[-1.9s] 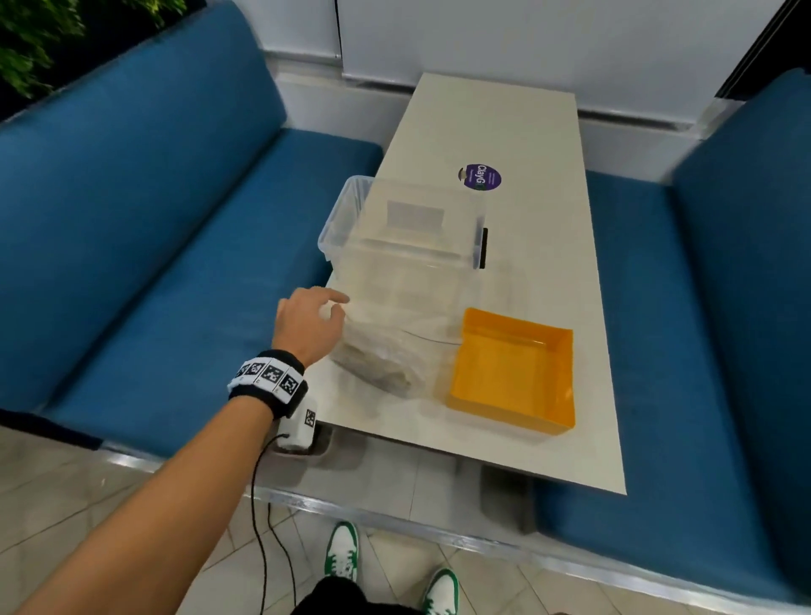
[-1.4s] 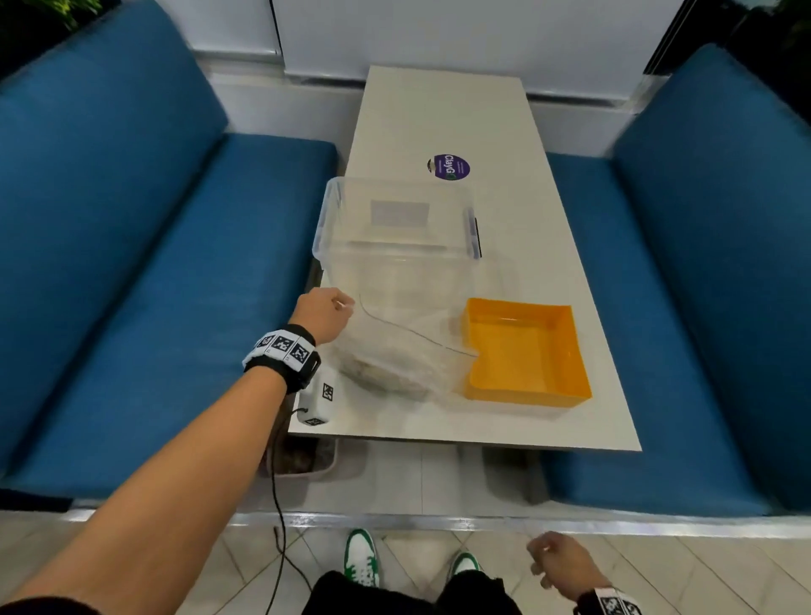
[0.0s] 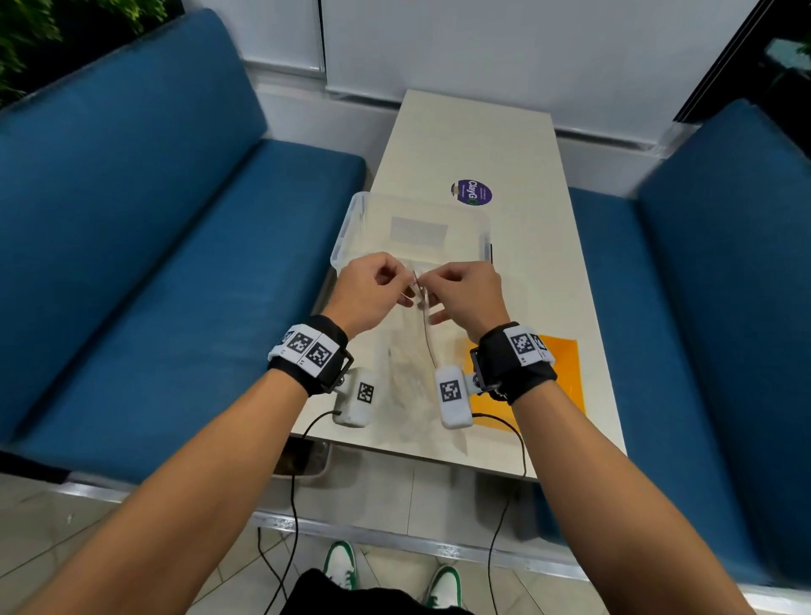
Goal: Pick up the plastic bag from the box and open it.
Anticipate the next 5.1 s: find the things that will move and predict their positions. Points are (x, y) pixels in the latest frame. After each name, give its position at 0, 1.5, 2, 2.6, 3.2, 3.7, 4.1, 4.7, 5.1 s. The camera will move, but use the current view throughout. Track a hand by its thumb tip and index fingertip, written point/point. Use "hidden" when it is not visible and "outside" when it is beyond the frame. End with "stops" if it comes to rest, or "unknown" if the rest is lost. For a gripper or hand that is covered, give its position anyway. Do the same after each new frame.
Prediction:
clear plastic zip bag: (413, 349) (408, 339) (409, 341) (402, 346) (397, 350) (394, 353) (394, 363) (399, 354) (391, 353)
left hand: (408, 273)/(403, 282) (400, 288)/(398, 302) (394, 276)/(386, 297) (354, 318)/(347, 312) (347, 314)/(351, 311) (356, 290)/(349, 296) (375, 291)/(391, 306) (359, 327)/(368, 324) (369, 312)/(363, 320)
right hand: (427, 281)/(423, 288) (414, 294)/(423, 312) (418, 314)/(423, 327) (457, 318)/(453, 320) (453, 312)/(464, 325) (449, 318)/(436, 320) (405, 326)/(419, 307) (445, 339)/(436, 317) (430, 319)/(443, 340)

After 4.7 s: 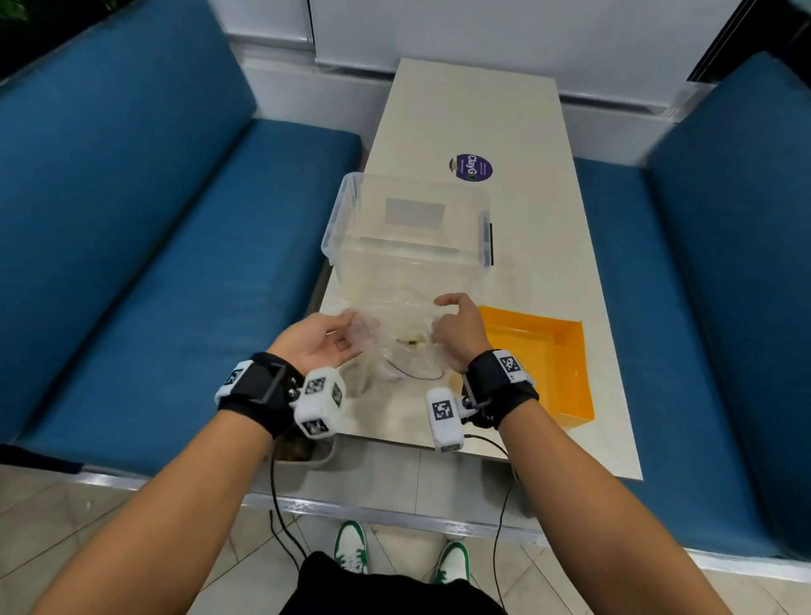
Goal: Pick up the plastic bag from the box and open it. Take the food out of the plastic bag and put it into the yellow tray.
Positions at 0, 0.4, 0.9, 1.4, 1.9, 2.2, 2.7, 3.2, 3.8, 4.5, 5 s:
clear plastic zip bag: (395, 345) (386, 342) (381, 346) (378, 349) (365, 353) (369, 351) (370, 356) (369, 365) (372, 363) (370, 358) (389, 364)
bunch of pale food sachets: hidden hidden hidden hidden (370, 346) (370, 346) (370, 346) (371, 366) (377, 360) (375, 352) (392, 365)
left hand: (353, 319)/(362, 315) (363, 301)/(357, 310) (343, 321)/(346, 321) (360, 303)/(343, 297) (324, 342)/(335, 332) (379, 359)/(327, 361) (340, 355)/(360, 356) (355, 334)/(351, 354) (341, 379)/(348, 364) (341, 346)/(347, 331) (381, 363)/(376, 348)
right hand: (443, 328)/(433, 305) (427, 307)/(440, 329) (440, 330)/(421, 323) (401, 332)/(421, 331) (425, 347)/(405, 342) (392, 361)/(405, 333) (394, 349)/(413, 344) (416, 341)/(410, 347) (442, 354)/(411, 349) (418, 352)/(419, 345) (418, 368)/(413, 354)

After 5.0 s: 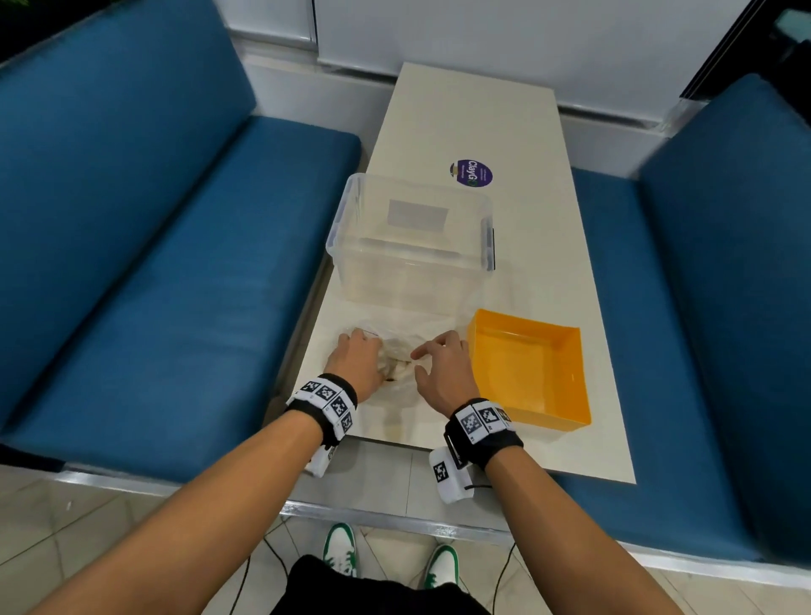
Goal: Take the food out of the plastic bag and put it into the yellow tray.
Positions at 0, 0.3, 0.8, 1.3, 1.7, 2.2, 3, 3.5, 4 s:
clear plastic zip bag: (395, 364) (398, 365) (405, 369) (415, 361) stops
bunch of pale food sachets: (393, 365) (388, 361) (393, 367) (384, 338) (396, 328) (378, 326) (390, 332) (405, 342) (409, 327)
pale food sachet: hidden hidden hidden hidden hidden (410, 320) (422, 317) (413, 338) (445, 317)
left hand: (382, 363)/(377, 348) (361, 350)/(369, 362) (368, 359)/(381, 368) (385, 327)/(391, 323) (397, 324)/(396, 315) (377, 328)/(366, 318) (383, 328)/(380, 326) (416, 311)/(425, 321) (438, 324)/(434, 326)
right hand: (420, 368)/(414, 355) (428, 365)/(420, 357) (430, 365)/(420, 359) (395, 339)/(399, 306) (383, 345)/(403, 304) (427, 322)/(432, 285) (432, 314)/(431, 308) (423, 323)/(422, 321) (451, 299)/(447, 295)

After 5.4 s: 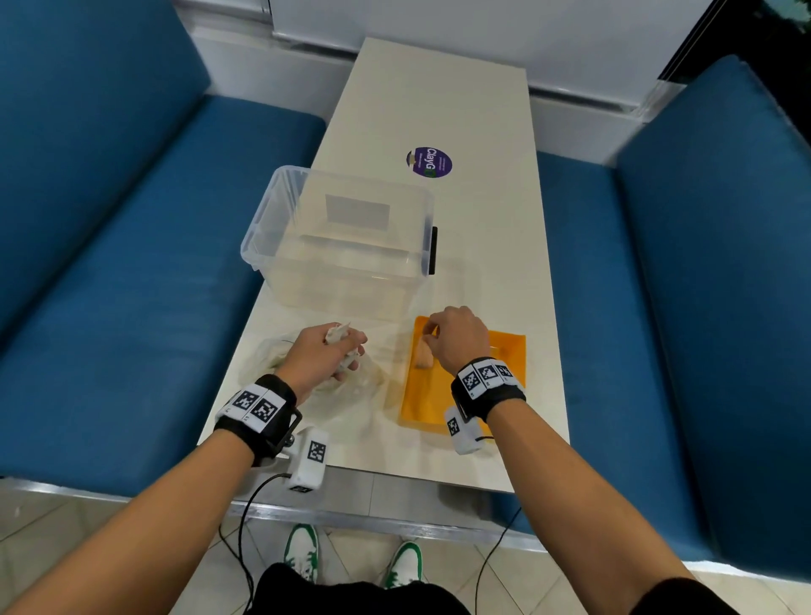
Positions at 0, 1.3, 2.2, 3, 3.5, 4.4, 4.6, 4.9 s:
bunch of pale food sachets: (342, 342) (369, 357) (366, 369) (342, 352) (341, 348) (338, 351) (343, 350) (350, 351)
pale food sachet: (423, 354) hidden hidden (424, 334) stops
pale food sachet: hidden (378, 337) (389, 351) (435, 352) (438, 344) stops
left hand: (359, 335)/(362, 342) (387, 355)/(389, 355) (391, 365)/(389, 365) (355, 356)/(363, 349) (353, 352)/(362, 346) (352, 357)/(354, 344) (359, 353)/(358, 350) (366, 337)/(373, 352)
right hand: (427, 330)/(427, 332) (386, 324)/(388, 323) (394, 333)/(392, 327) (443, 335)/(440, 337) (459, 330)/(445, 330) (454, 323)/(456, 317) (445, 315)/(441, 312) (371, 351)/(375, 341)

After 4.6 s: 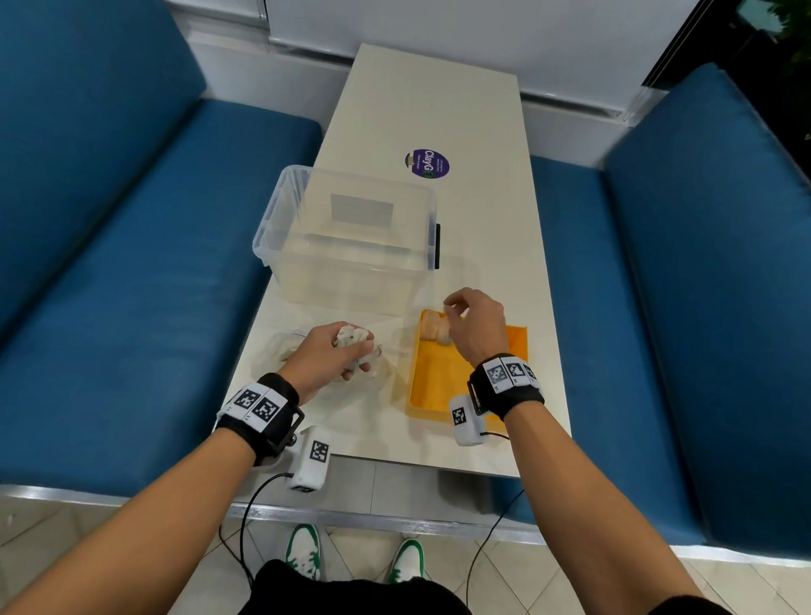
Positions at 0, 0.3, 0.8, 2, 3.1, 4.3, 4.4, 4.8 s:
bunch of pale food sachets: (355, 341) (362, 341) (367, 347) (356, 343) (367, 328) (350, 337) stops
pale food sachet: hidden (381, 349) (387, 341) (463, 343) hidden (464, 334) stops
pale food sachet: hidden hidden hidden hidden (392, 336) (482, 355) (482, 352) (480, 347)
left hand: (370, 343)/(369, 341) (377, 327)/(384, 342) (384, 341)/(388, 345) (375, 339)/(376, 342) (398, 339)/(394, 331) (371, 340)/(373, 341) stops
right hand: (451, 307)/(447, 304) (383, 340)/(386, 331) (392, 332)/(396, 325) (476, 330)/(471, 331) (395, 320)/(397, 321) (491, 339)/(485, 343) (493, 333)/(487, 337) (498, 327)/(489, 331)

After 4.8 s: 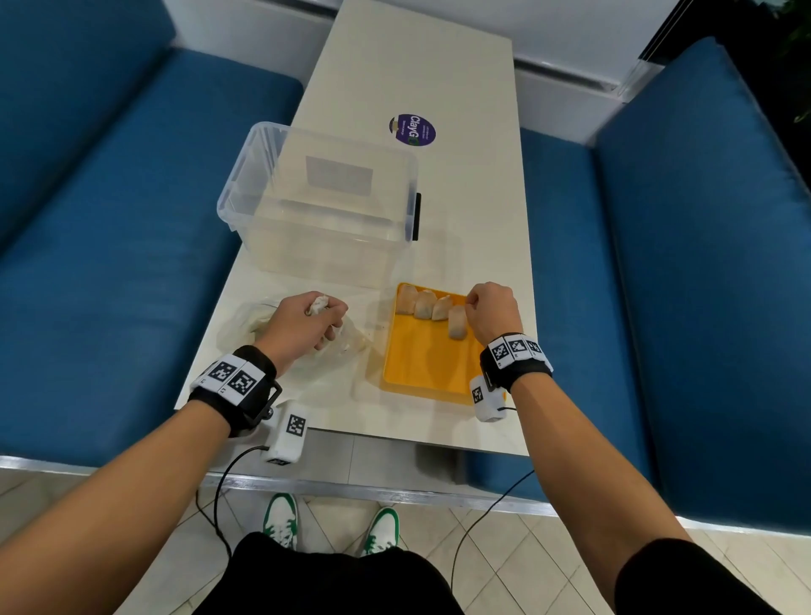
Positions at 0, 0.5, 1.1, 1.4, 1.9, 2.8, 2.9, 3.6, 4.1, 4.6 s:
bunch of pale food sachets: (319, 307) (318, 306) (319, 306) (318, 307) (314, 309) (352, 310) (351, 309) hidden hidden hidden
pale food sachet: hidden hidden hidden hidden hidden hidden hidden (371, 303) (368, 297) (419, 286)
left hand: (339, 309)/(343, 311) (337, 310)/(343, 310) (339, 312)/(344, 311) (337, 312)/(343, 311) (331, 315)/(339, 313) (368, 311)/(375, 320) (370, 315)/(377, 315) (375, 316)/(374, 313) (371, 308)/(374, 320) (370, 298)/(359, 323)
right hand: (476, 303)/(467, 307) (461, 321)/(470, 316) (474, 323)/(471, 314) (465, 321)/(466, 322) (478, 308)/(477, 309) (371, 296)/(367, 284) (357, 305)/(355, 293) (375, 289)/(374, 287) (381, 279)/(378, 277) (432, 270)/(429, 269)

